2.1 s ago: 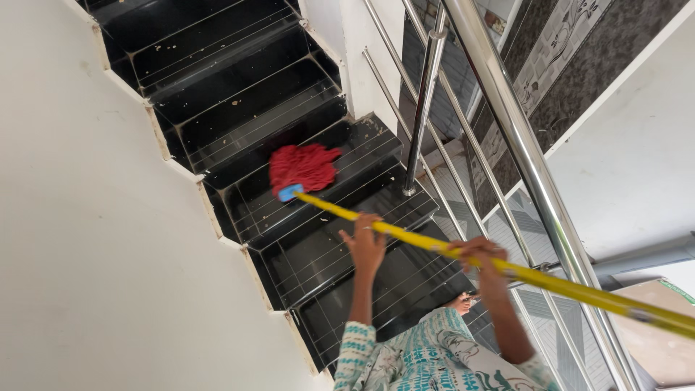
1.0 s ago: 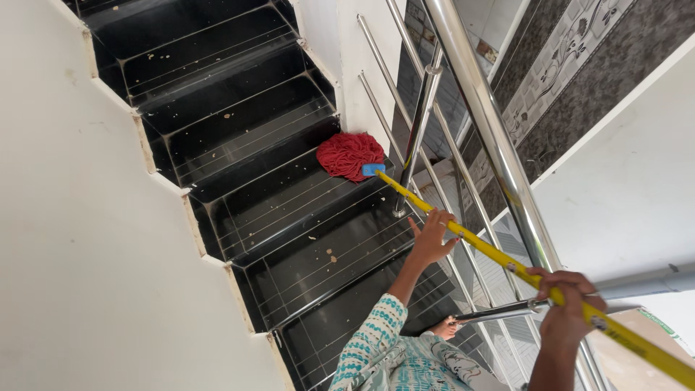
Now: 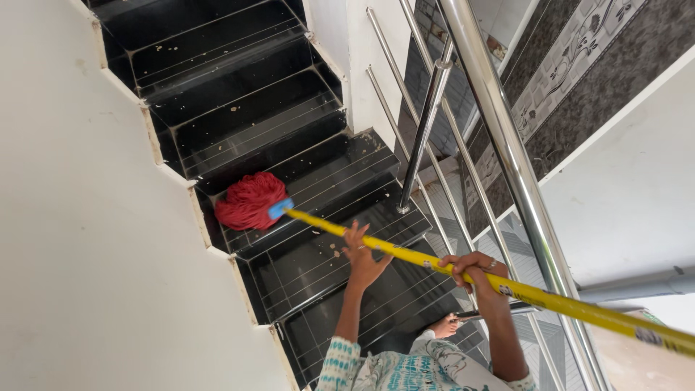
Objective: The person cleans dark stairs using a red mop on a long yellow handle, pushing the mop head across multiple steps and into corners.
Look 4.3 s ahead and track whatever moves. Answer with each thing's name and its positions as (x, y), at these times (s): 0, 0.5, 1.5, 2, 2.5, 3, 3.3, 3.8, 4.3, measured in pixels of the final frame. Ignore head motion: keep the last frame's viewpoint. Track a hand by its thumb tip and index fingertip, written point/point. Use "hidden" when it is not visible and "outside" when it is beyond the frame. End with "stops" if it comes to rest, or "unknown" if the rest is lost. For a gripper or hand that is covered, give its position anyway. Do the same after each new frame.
red string mop with long yellow handle: (369, 241) (449, 215) (349, 252) (424, 214) (370, 237) (340, 262) (391, 237) (454, 218) (390, 248)
left hand: (390, 255)/(364, 227) (476, 254)/(472, 224) (362, 260)/(338, 237) (448, 246)/(439, 222) (397, 258)/(394, 241) (354, 269)/(331, 249) (409, 253)/(395, 228) (470, 247)/(472, 224) (411, 267)/(406, 247)
right hand: (467, 267)/(459, 273) (580, 296)/(570, 300) (431, 268)/(424, 274) (520, 283)/(509, 287) (509, 285)/(501, 291) (420, 274)/(412, 282) (482, 279)/(473, 285) (587, 298)/(575, 300) (540, 294)/(527, 309)

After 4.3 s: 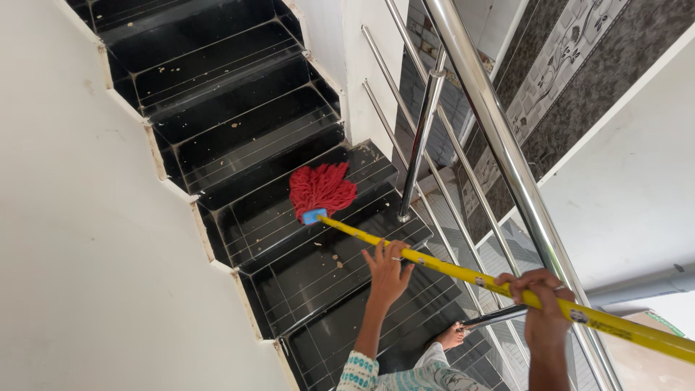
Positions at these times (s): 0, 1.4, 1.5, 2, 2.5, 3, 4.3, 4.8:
red string mop with long yellow handle: (391, 248) (440, 214) (426, 221) (347, 263) (379, 243) (440, 219) (426, 225) (399, 237)
left hand: (413, 265)/(406, 246) (454, 232)/(454, 220) (443, 238)/(441, 226) (342, 267)/(334, 252) (399, 250)/(373, 227) (458, 242)/(459, 224) (439, 242)/(431, 217) (421, 254)/(416, 239)
right hand: (538, 283)/(527, 298) (558, 280)/(543, 277) (558, 281)/(542, 284) (427, 279)/(418, 282) (451, 291)/(440, 287) (572, 288)/(559, 291) (520, 284)/(509, 283) (544, 283)/(537, 290)

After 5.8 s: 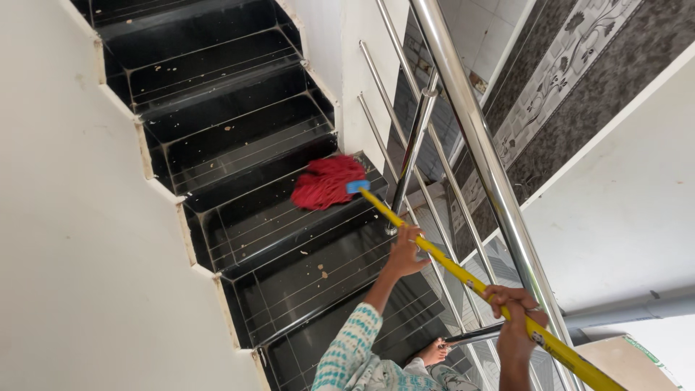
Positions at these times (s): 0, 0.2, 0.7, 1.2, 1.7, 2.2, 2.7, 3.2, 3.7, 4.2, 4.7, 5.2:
red string mop with long yellow handle: (415, 237) (432, 232) (346, 259) (354, 262) (428, 234) (342, 269) (348, 267) (423, 227) (335, 269) (357, 275) (412, 236) (345, 268)
left hand: (430, 262)/(422, 232) (448, 260)/(445, 235) (356, 269)/(345, 254) (367, 271)/(348, 248) (445, 256)/(443, 238) (347, 278)/(341, 262) (359, 274)/(339, 249) (434, 243)/(427, 227) (341, 273)/(324, 251) (380, 264)/(371, 252) (452, 258)/(447, 254) (353, 268)/(351, 268)
right hand: (505, 298)/(499, 301) (538, 302)/(531, 304) (444, 275)/(439, 285) (440, 291)/(431, 295) (543, 303)/(531, 304) (446, 284)/(436, 285) (425, 302)/(416, 303) (522, 274)/(517, 271) (410, 279)/(413, 293) (395, 320)/(404, 327) (523, 279)/(511, 286) (408, 263)/(411, 281)

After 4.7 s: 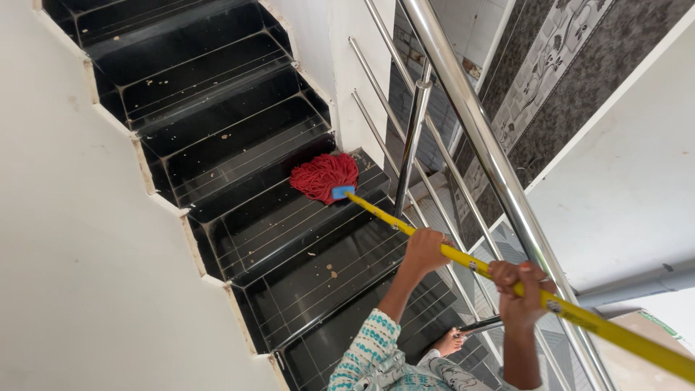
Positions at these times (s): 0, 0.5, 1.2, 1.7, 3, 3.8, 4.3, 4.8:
red string mop with long yellow handle: (410, 231) (344, 268) (416, 229) (396, 225) (429, 219) (372, 264) (417, 224) (329, 252)
left hand: (452, 251)/(447, 247) (353, 268)/(351, 267) (440, 231)/(436, 237) (437, 237)/(432, 230) (465, 235)/(466, 230) (376, 245)/(373, 258) (451, 248)/(453, 245) (368, 258)/(365, 256)
right hand: (525, 268)/(512, 276) (407, 260)/(411, 278) (477, 267)/(470, 284) (523, 221)/(517, 236) (557, 241)/(547, 256) (439, 277)/(441, 298) (498, 278)/(485, 293) (425, 266)/(420, 284)

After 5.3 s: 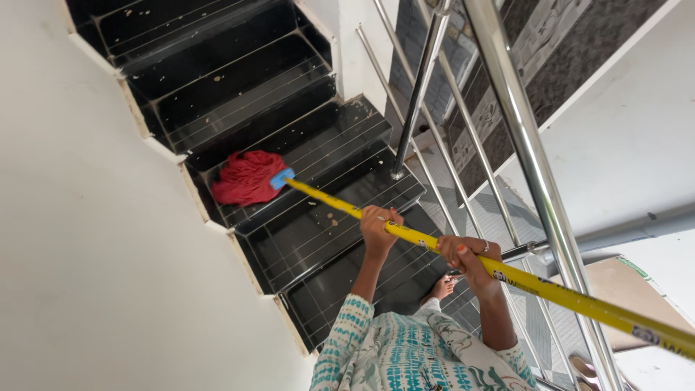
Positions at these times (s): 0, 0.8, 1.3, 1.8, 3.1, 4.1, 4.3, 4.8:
red string mop with long yellow handle: (375, 219) (433, 206) (388, 231) (397, 238) (413, 223) (465, 200) (482, 201) (418, 223)
left hand: (392, 209)/(388, 223) (463, 229)/(468, 222) (407, 235)/(410, 231) (396, 218)/(393, 234) (445, 235)/(446, 228) (499, 220)/(501, 213) (513, 228)/(518, 218) (451, 239)/(448, 232)
right hand: (463, 245)/(459, 265) (566, 246)/(548, 263) (495, 238)/(489, 257) (479, 248)/(481, 269) (552, 233)/(543, 251) (590, 245)/(581, 259) (636, 247)/(621, 261) (558, 232)/(549, 246)

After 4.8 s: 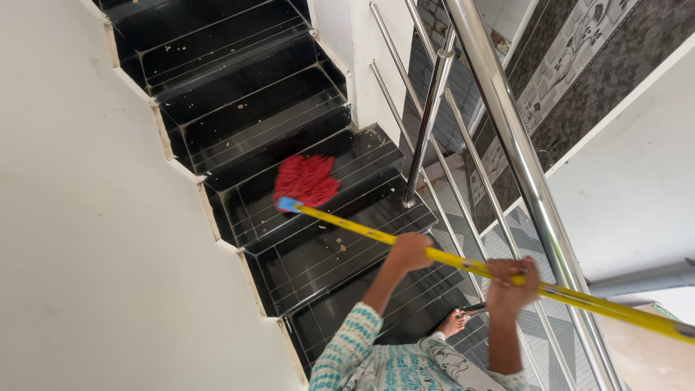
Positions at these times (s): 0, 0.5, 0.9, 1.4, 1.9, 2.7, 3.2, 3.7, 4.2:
red string mop with long yellow handle: (394, 241) (356, 261) (420, 224) (424, 235) (361, 261) (467, 218) (387, 236) (383, 242) (454, 207)
left hand: (429, 260)/(427, 253) (360, 243)/(355, 256) (452, 231)/(442, 235) (461, 258)/(465, 248) (366, 245)/(360, 258) (498, 245)/(502, 236) (401, 242)/(397, 237) (386, 224)/(383, 237) (488, 227)/(485, 224)
right hand: (529, 260)/(518, 274) (413, 284)/(421, 299) (500, 278)/(490, 294) (565, 273)/(549, 287) (434, 262)/(435, 280) (592, 273)/(583, 278) (472, 240)/(466, 253) (452, 249)/(450, 271) (558, 255)/(549, 266)

